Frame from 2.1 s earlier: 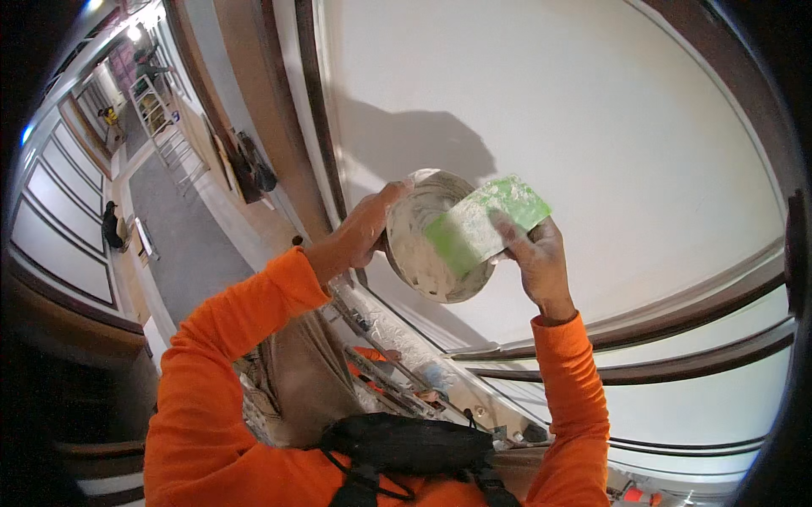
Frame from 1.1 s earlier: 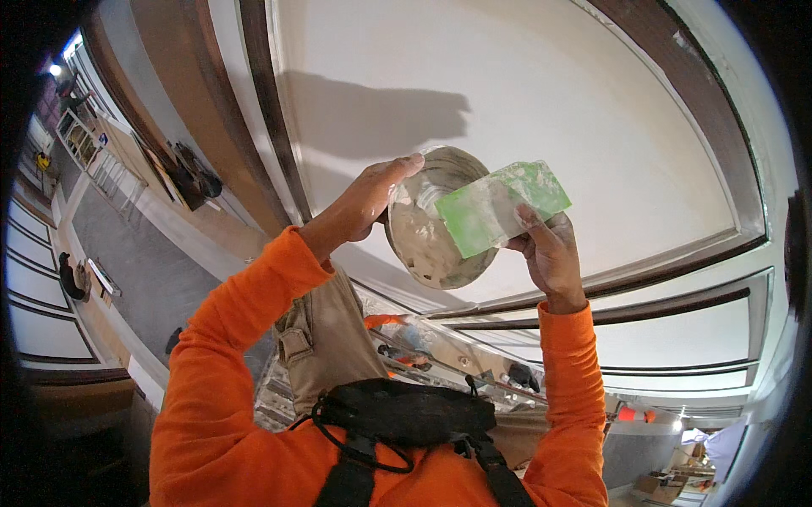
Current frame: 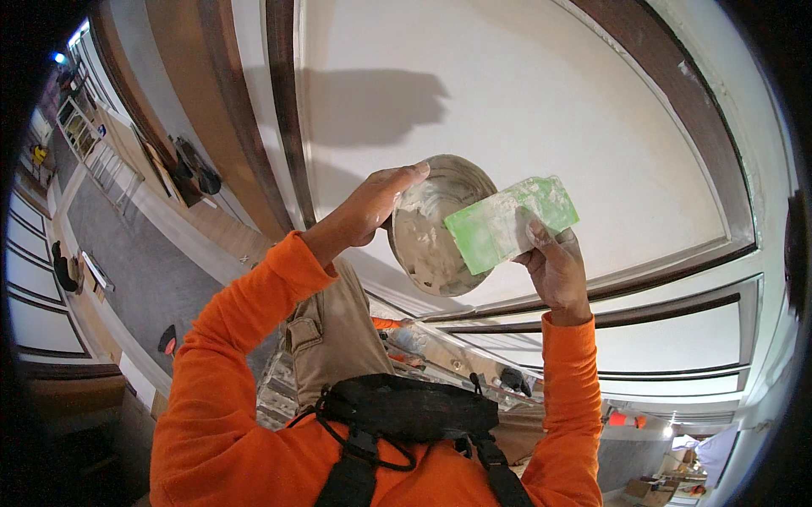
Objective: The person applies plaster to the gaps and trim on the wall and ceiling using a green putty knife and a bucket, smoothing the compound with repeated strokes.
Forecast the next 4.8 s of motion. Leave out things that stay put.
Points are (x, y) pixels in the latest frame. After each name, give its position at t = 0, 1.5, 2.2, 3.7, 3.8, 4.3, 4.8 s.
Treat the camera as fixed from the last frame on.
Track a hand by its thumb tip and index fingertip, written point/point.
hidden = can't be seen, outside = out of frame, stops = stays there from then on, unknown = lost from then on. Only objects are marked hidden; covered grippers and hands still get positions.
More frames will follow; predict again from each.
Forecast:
green plastic putty knife: (511, 224) (506, 224) (499, 231) (535, 80) outside outside outside
small plaster bucket: (443, 226) (443, 220) (440, 240) (392, 243) (392, 249) (362, 230) (359, 238)
left hand: (420, 166)/(437, 181) (423, 179)/(424, 185) (418, 206)/(414, 206) (353, 222)/(367, 225) (355, 234)/(366, 238) (343, 228)/(333, 235) (344, 231)/(332, 236)
right hand: (537, 221)/(523, 202) (523, 225)/(516, 201) (513, 226)/(500, 209) (563, 91)/(542, 70) outside unknown

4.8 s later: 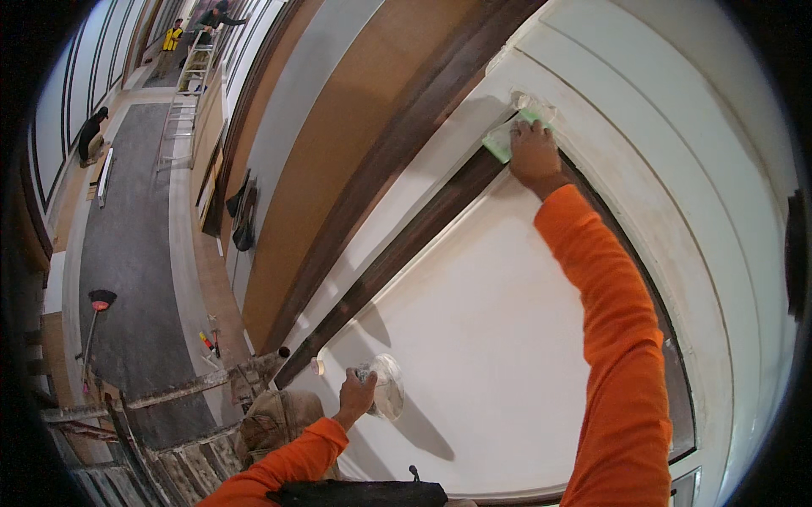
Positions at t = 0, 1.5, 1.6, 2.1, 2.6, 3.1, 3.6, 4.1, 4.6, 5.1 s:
green plastic putty knife: (511, 136) (537, 80) (532, 83) (538, 84) (568, 112) (560, 86) (565, 118) (534, 79) (551, 78) (538, 83)
small plaster bucket: (381, 387) (393, 395) (392, 395) (391, 391) (398, 397) (387, 392) (396, 397) (392, 397) (394, 397) (398, 401)
left hand: (376, 375)/(356, 372) (390, 383)/(369, 379) (389, 384)/(368, 380) (389, 382)/(368, 378) (397, 386)/(376, 382) (386, 381)/(363, 375) (393, 388)/(371, 381) (390, 388)/(369, 382) (392, 388)/(370, 381) (397, 392)/(377, 386)
right hand: (517, 147)/(521, 136) (542, 84)/(534, 78) (539, 90)/(527, 85) (550, 81)/(540, 73) (583, 109)/(573, 101) (566, 90)/(551, 86) (579, 119)/(568, 121) (543, 80)/(529, 78) (559, 75)/(554, 63) (549, 83)/(538, 77)

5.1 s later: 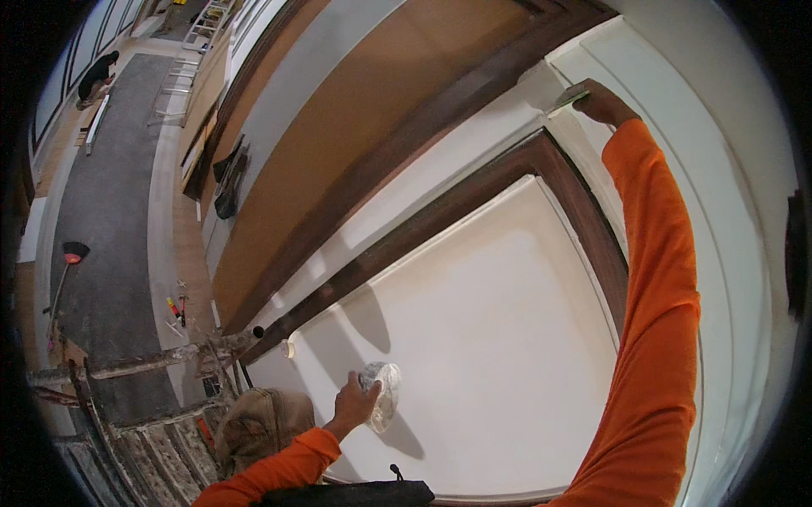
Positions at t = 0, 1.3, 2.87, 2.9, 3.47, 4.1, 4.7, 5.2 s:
green plastic putty knife: (567, 101) (618, 140) (592, 159) (598, 148) (564, 100) (575, 102) (611, 160) (661, 264)
right hand: (579, 104)/(568, 96) (625, 139)/(623, 133) (593, 171)/(586, 148) (602, 162)/(593, 142) (571, 105)/(562, 97) (584, 107)/(573, 97) (625, 150)/(614, 145) (677, 269)/(659, 264)

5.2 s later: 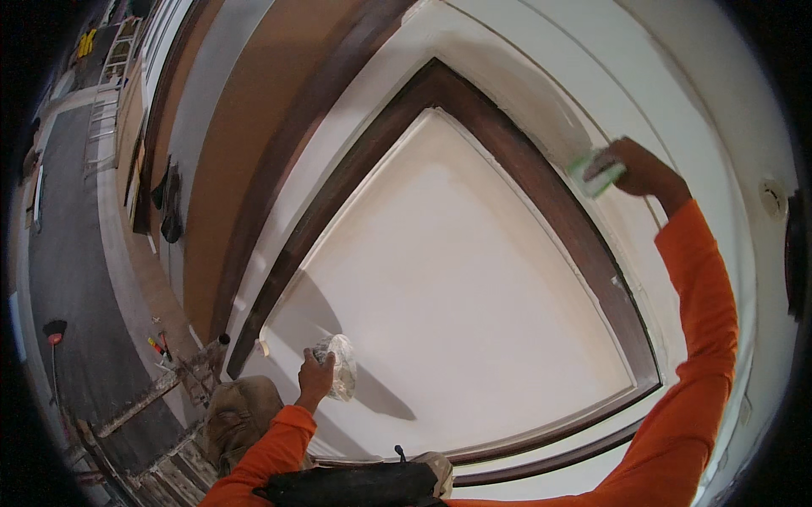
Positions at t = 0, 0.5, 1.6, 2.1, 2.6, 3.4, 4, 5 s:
green plastic putty knife: (596, 172) (635, 175) (562, 148) (508, 113) (613, 180) (596, 168) (667, 303) (629, 210)
small plaster bucket: (336, 366) (323, 366) (333, 368) (349, 378) (339, 371) (337, 372) stops
left hand: (332, 356)/(311, 351) (317, 355)/(299, 350) (330, 357)/(312, 352) (346, 368)/(326, 361) (337, 360)/(317, 354) (336, 359)/(317, 353) (324, 357)/(306, 351) (331, 360)/(313, 353)
right hand: (617, 175)/(594, 173) (636, 187)/(635, 167) (579, 153)/(552, 136) (530, 105)/(511, 98) (620, 186)/(611, 165) (611, 167)/(594, 157) (672, 311)/(662, 304) (631, 217)/(616, 209)

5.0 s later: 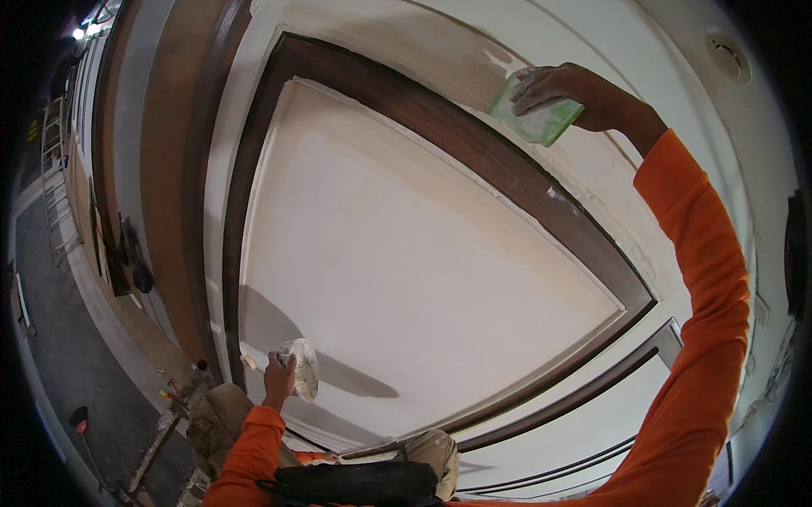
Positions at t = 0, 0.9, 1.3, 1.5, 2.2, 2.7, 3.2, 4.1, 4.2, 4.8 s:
green plastic putty knife: (537, 106) (602, 155) (522, 144) (500, 154) (499, 131) (508, 85) (490, 74) (647, 242) (665, 270) (589, 229)
right hand: (544, 115)/(517, 110) (601, 169)/(601, 150) (517, 165)/(536, 121) (505, 177)/(512, 134) (496, 160)/(511, 112) (529, 102)/(494, 74) (503, 73)/(478, 71) (653, 253)/(644, 247) (670, 274)/(663, 266) (585, 243)/(600, 211)

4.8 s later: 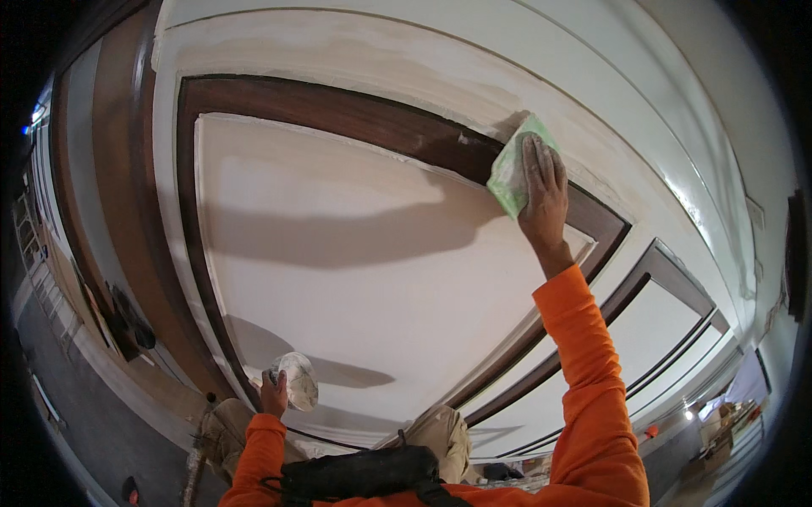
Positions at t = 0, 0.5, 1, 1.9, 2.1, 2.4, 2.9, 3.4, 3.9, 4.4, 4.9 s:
green plastic putty knife: (520, 166) (585, 153) (450, 169) (522, 106) (546, 126) (597, 160) (651, 206) (580, 208) (586, 148) (600, 162) (641, 204)
small plaster bucket: (296, 382) (293, 377) (288, 376) (295, 380) (296, 382) (291, 384) (281, 382) (282, 382) (286, 382) (290, 382) (277, 386)
left hand: (283, 373)/(273, 371) (282, 368)/(270, 365) (276, 367)/(266, 366) (285, 372)/(275, 367) (287, 374)/(275, 370) (283, 374)/(270, 369) (271, 376)/(260, 369) (270, 373)/(261, 371) (274, 372)/(264, 369) (280, 372)/(264, 368) (267, 377)/(249, 372)
right hand: (523, 182)/(525, 143) (576, 165)/(574, 138) (468, 193)/(452, 151) (529, 106)/(507, 105) (551, 123)/(535, 125) (604, 169)/(592, 165) (649, 220)/(648, 210) (573, 215)/(585, 188) (584, 163)/(571, 140) (599, 168)/(592, 160) (643, 217)/(636, 203)

